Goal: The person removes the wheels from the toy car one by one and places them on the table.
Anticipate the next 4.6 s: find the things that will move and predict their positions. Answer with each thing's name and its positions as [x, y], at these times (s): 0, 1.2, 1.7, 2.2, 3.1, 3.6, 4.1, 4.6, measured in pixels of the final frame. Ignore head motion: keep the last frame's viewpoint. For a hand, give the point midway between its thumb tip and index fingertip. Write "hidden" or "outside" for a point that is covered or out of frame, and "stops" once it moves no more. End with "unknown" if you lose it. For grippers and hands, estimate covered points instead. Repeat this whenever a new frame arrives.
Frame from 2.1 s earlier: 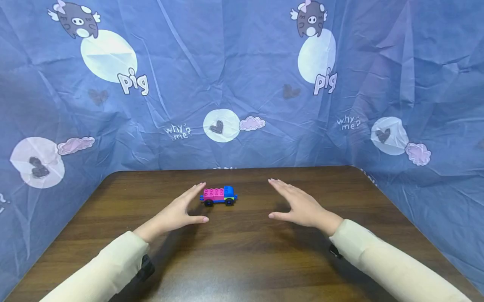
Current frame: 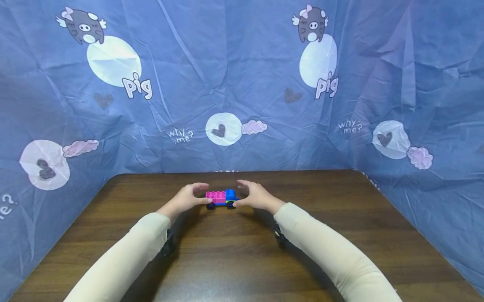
pink and blue toy car: [221, 198] [222, 197] [222, 192] [224, 185] [228, 188] [234, 186] [236, 190] [237, 190]
black toy wheel: [231, 205] hidden hidden [234, 193] [240, 191] [244, 183] [246, 186] [248, 186]
black toy wheel: [211, 206] [212, 206] [212, 201] [213, 197] [220, 201] [228, 201] [231, 205] [232, 205]
left hand: [210, 190] [219, 195] [219, 192] [222, 185] [230, 190] [235, 186] [237, 190] [238, 190]
right hand: [233, 190] [229, 195] [229, 190] [231, 184] [237, 181] [247, 182] [243, 190] [245, 190]

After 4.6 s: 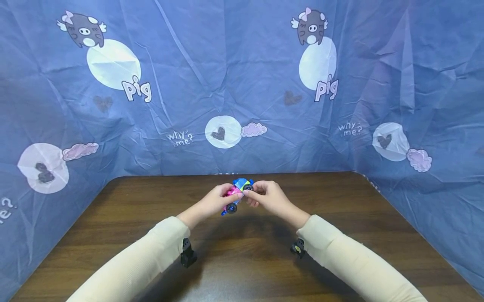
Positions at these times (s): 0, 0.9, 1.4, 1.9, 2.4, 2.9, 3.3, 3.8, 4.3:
black toy wheel: [247, 189] [248, 186] [248, 186] [249, 184] [249, 182] [253, 179] [262, 177] [267, 180] [268, 186]
right hand: [244, 193] [243, 189] [244, 189] [247, 184] [248, 181] [253, 177] [261, 174] [266, 177] [267, 183]

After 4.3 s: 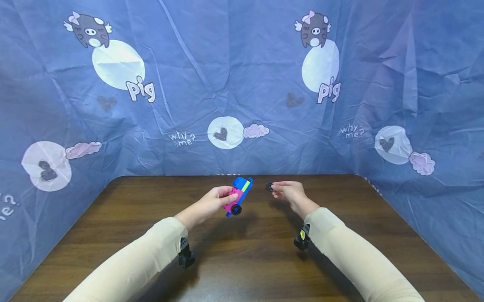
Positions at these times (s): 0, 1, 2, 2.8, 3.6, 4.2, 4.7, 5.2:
black toy wheel: [269, 187] [273, 201] stops
right hand: [269, 184] [276, 196] [277, 196] [275, 197] [264, 199] [254, 202] [244, 209] [240, 211]

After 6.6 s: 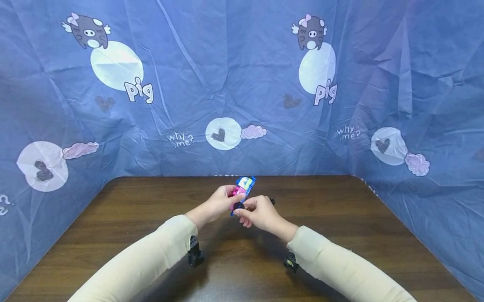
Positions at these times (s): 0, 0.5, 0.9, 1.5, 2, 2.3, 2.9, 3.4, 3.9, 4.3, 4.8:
black toy wheel: [238, 206] [238, 206] [239, 206] [239, 204] [252, 196] [260, 195] [277, 194] [282, 196] [285, 201] stops
right hand: [235, 212] [235, 211] [235, 208] [239, 202] [252, 195] [260, 193] [276, 191] [280, 194] [283, 198] stops

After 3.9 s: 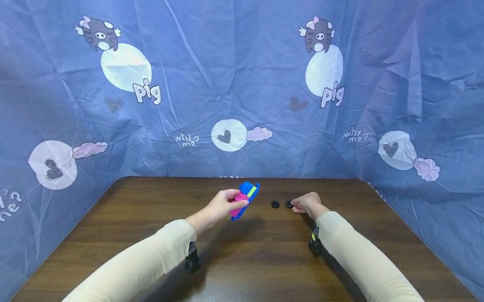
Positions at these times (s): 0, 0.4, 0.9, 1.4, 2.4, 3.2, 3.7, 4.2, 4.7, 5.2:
pink and blue toy car: [244, 200] [244, 200] [245, 198] [245, 192] [249, 189] [247, 191] [251, 190] [250, 191] [248, 192] [246, 193]
left hand: [245, 198] [245, 197] [247, 197] [246, 194] [249, 193] [248, 192] [238, 187] [235, 189] [232, 186] [231, 185]
right hand: [288, 200] [289, 201] [289, 200] [288, 197] [269, 186] [259, 187] [264, 186] [263, 190] [262, 188] [258, 194]

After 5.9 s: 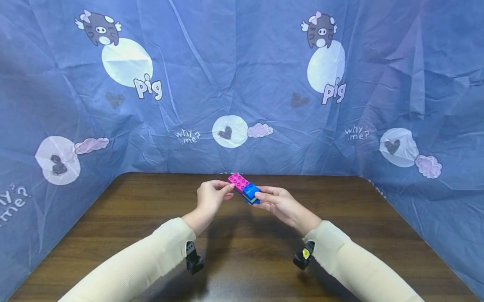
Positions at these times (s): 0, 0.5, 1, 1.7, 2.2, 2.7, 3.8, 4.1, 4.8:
pink and blue toy car: [244, 188] [243, 185] [241, 188] [239, 193] [241, 193] [242, 195] [241, 194] [240, 195] [242, 198]
black toy wheel: hidden [246, 173] [246, 174] [248, 184] [253, 191] [254, 193] [255, 191] [258, 187] [273, 182]
left hand: [231, 183] [238, 182] [240, 184] [240, 188] [243, 191] [243, 192] [243, 193] stops
right hand: [252, 190] [249, 189] [245, 197] [245, 196] [250, 194] [250, 196] [254, 190] [258, 186] [273, 179]

